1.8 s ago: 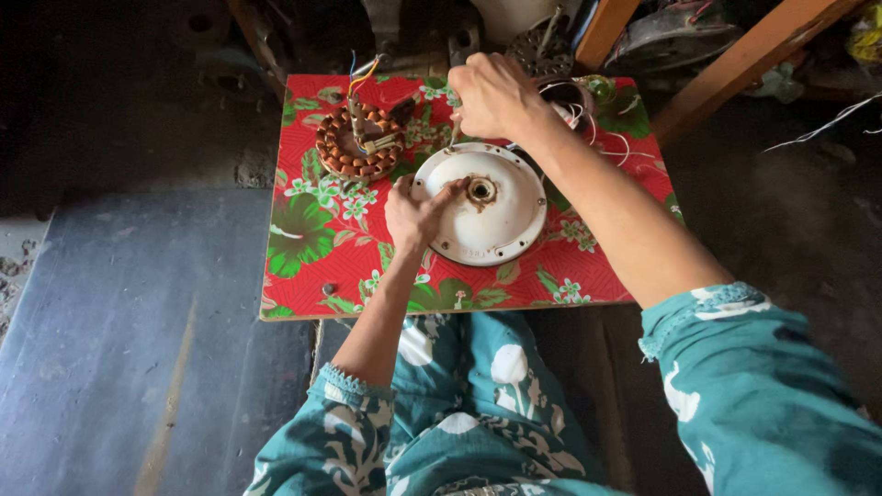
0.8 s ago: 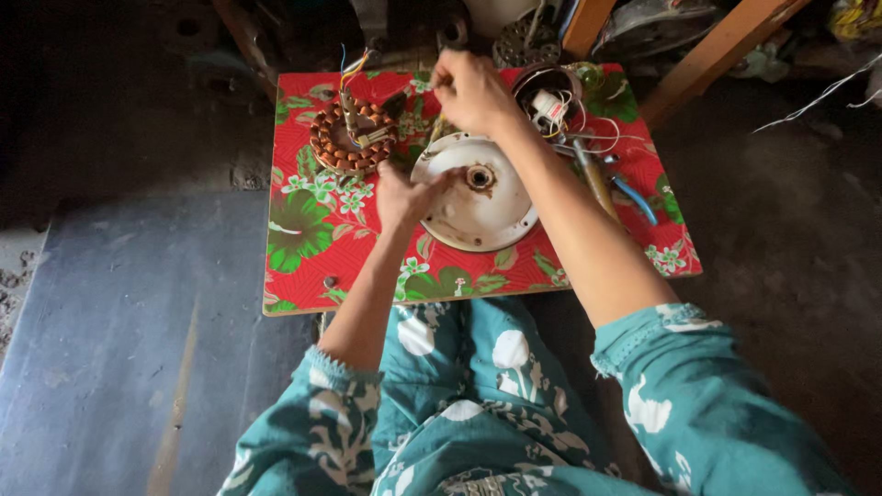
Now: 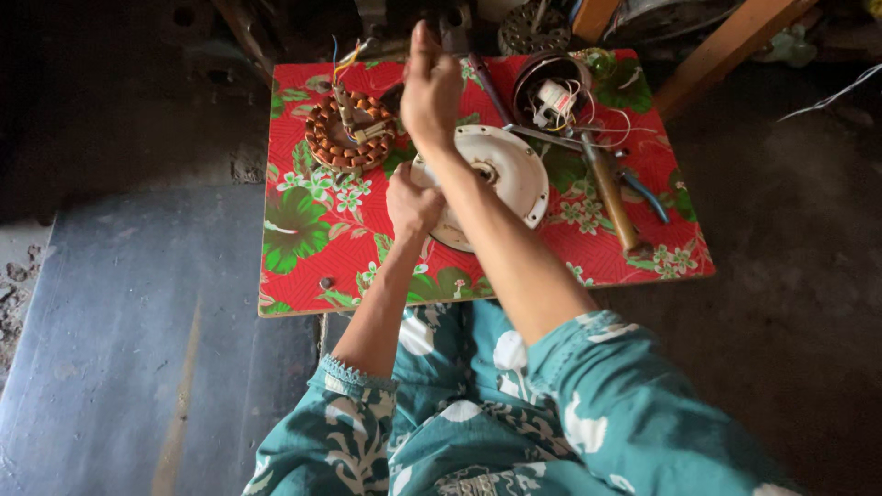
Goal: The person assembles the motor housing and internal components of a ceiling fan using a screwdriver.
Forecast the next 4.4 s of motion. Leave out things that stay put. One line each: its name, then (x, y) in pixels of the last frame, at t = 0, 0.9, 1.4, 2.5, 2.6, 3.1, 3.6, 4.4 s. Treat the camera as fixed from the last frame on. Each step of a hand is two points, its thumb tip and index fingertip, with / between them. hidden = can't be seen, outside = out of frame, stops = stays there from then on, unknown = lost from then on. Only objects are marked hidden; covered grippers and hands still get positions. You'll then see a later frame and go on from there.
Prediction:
white round fan motor housing: (480, 189) (457, 189) (460, 195) (464, 193) (463, 195) (462, 193) (467, 207) (452, 216)
yellowish-handled screwdriver: (476, 117) (554, 131) (512, 137) hidden hidden hidden hidden hidden
left hand: (456, 179)/(420, 169) (444, 183)/(404, 182) (415, 181)/(400, 171) (403, 184)/(400, 169) (404, 184)/(400, 169) (432, 190)/(417, 182) (413, 196)/(412, 187) (397, 211)/(398, 203)
right hand: (424, 24)/(412, 76) (607, 46)/(585, 79) (507, 137)/(503, 119) (538, 102)/(547, 92) (518, 136)/(520, 135) (519, 161)/(519, 156) (540, 160)/(543, 152) (508, 166)/(510, 156)

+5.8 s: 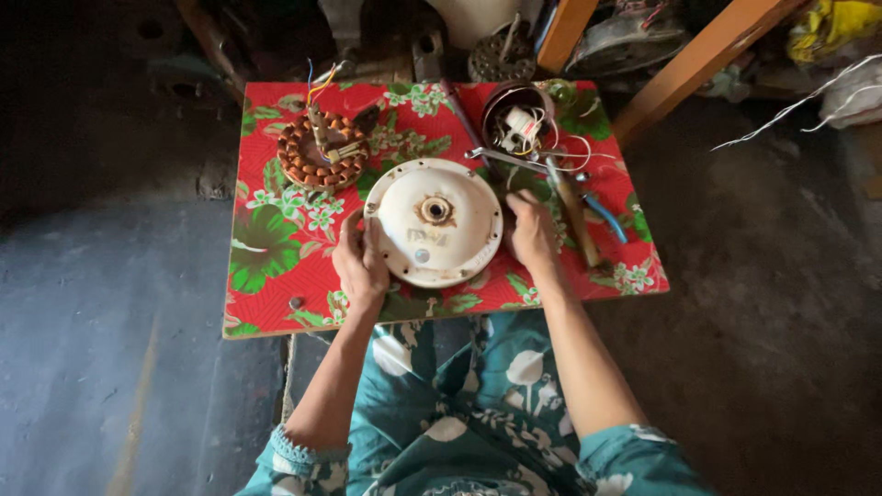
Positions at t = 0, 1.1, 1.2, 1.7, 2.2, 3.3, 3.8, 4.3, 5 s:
white round fan motor housing: (433, 222) (433, 221) (431, 221) (425, 220) (411, 223) stops
bent metal socket wrench: (521, 161) (528, 163) (527, 160) (532, 160) (499, 160) (475, 216) stops
maroon fan downrod: (464, 123) (464, 123) (464, 123) (464, 123) (464, 123) (455, 128) (457, 133) (467, 152) (488, 157)
left hand: (369, 219)/(362, 208) (371, 217)/(364, 209) (371, 218)/(364, 209) (358, 227)/(353, 218) (343, 229)/(340, 219) stops
right hand: (515, 211)/(509, 200) (517, 180)/(513, 176) (516, 181)/(510, 178) (513, 180)/(510, 171) (510, 158)/(518, 156) (461, 160)/(460, 158) (482, 172)/(490, 162) (511, 151)/(517, 149) (543, 154)/(549, 146)

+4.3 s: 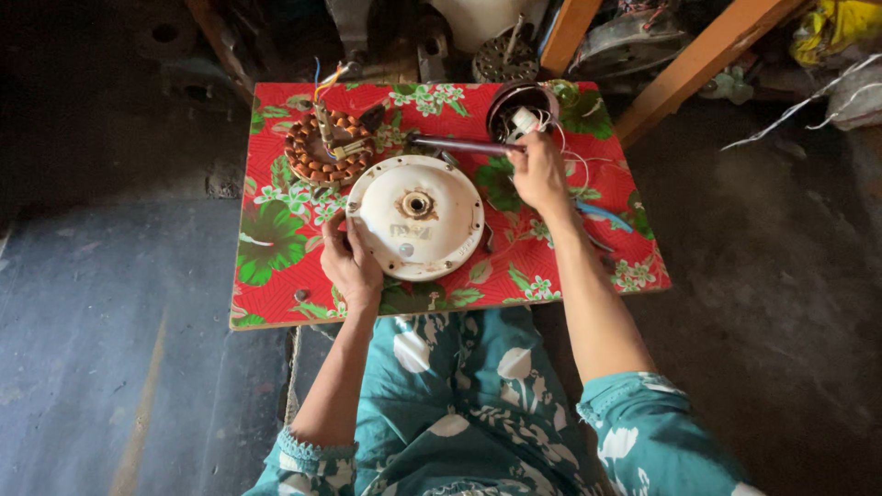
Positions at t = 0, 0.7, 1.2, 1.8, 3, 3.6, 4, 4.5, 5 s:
white round fan motor housing: (415, 218) (411, 217) (409, 219) (409, 214) (416, 214) (416, 214) (413, 209) (412, 223) (412, 244)
maroon fan downrod: (469, 145) (488, 151) (455, 139) stops
maroon canopy cup with capacitor and wires: (524, 116) (524, 116) (512, 119) (456, 106) (460, 103) stops
wooden-handled hammer: (553, 213) (553, 213) (553, 213) (553, 213) (553, 213) (553, 213) (540, 207) (531, 184) (523, 187)
blue-handled pliers: (593, 212) (593, 212) (593, 212) (593, 212) (593, 212) (593, 212) (556, 189) (542, 183) (529, 178)
left hand: (350, 222)/(344, 214) (346, 220)/(343, 213) (345, 222)/(343, 216) (347, 219)/(345, 214) (354, 219)/(348, 215) (358, 219)/(349, 215) (396, 218)/(337, 204) (408, 236)/(355, 192) (397, 260)/(355, 205)
right hand: (513, 150)/(518, 147) (544, 153)/(550, 145) (502, 171)/(557, 108) (474, 149)/(500, 93) (480, 100)/(483, 94) (516, 147)/(526, 141) (559, 200)/(562, 183) (540, 197)/(547, 187) (521, 199)/(529, 186)

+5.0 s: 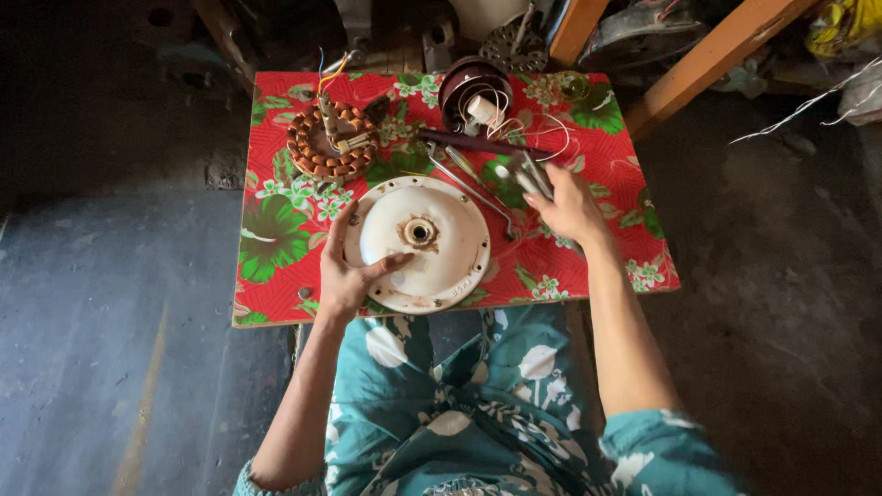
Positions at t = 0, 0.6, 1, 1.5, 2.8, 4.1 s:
white round fan motor housing: (418, 244) (418, 243) (417, 241) (422, 242) (425, 237) (444, 205)
bent metal socket wrench: (471, 189) (471, 189) (471, 189) (471, 189) (513, 149) (504, 140)
wooden-handled hammer: (537, 190) (531, 166) (536, 166) (552, 181) stops
blue-handled pliers: (540, 178) (516, 158) (517, 152) (555, 156) stops
left hand: (403, 261)/(359, 203) (405, 260)/(358, 201) (406, 258)/(360, 202) (411, 256)/(365, 196) (413, 250)/(368, 198) (391, 195)/(376, 165)
right hand: (529, 198)/(537, 184) (514, 173)/(508, 151) (511, 159)/(521, 148) (502, 150)/(497, 140) (545, 154)/(545, 151) (522, 130)/(537, 114)

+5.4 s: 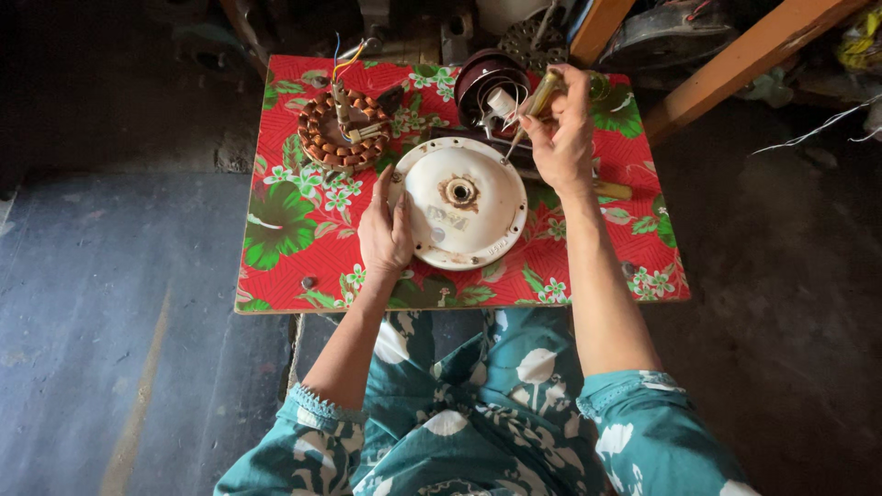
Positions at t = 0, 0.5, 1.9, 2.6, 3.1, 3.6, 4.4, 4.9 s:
white round fan motor housing: (458, 203) (457, 202) (455, 202) (449, 210) (457, 212) (453, 206) (457, 214) (465, 221)
yellowish-handled screwdriver: (532, 113) (530, 114) (508, 133) (509, 119) (518, 124) (509, 133) (468, 115) (469, 119)
left hand: (402, 195)/(388, 164) (405, 193)/(388, 163) (454, 205)/(385, 178) (434, 198)/(376, 191) (447, 195)/(392, 183) (442, 191)/(390, 186) (430, 206)/(373, 207) (455, 199)/(393, 181)
right hand: (522, 115)/(551, 69) (511, 106)/(533, 94) (539, 36)/(523, 73) (506, 54)/(491, 81) (535, 46)/(509, 70) (563, 46)/(535, 68) (482, 28)/(461, 66) (458, 37)/(446, 69)

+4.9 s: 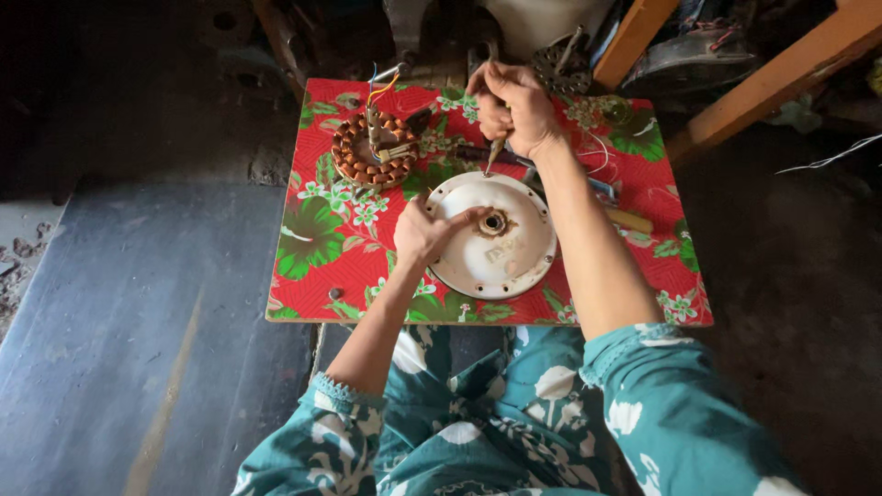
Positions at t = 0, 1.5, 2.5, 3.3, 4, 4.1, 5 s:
white round fan motor housing: (489, 234) (494, 212) (477, 226) (482, 234) stops
yellowish-handled screwdriver: (498, 138) hidden (535, 138) (470, 140) (475, 133) (481, 132) hidden
left hand: (481, 213)/(421, 194) (493, 268)/(438, 254) (467, 213)/(413, 201) (477, 217)/(431, 189) (482, 217)/(434, 187) (482, 217)/(434, 186) (475, 213)/(435, 182)
right hand: (490, 62)/(477, 91) (425, 99)/(410, 132) (585, 56)/(554, 88) (491, 53)/(471, 93) (451, 76)/(442, 91) (463, 72)/(447, 87) (506, 60)/(492, 82)

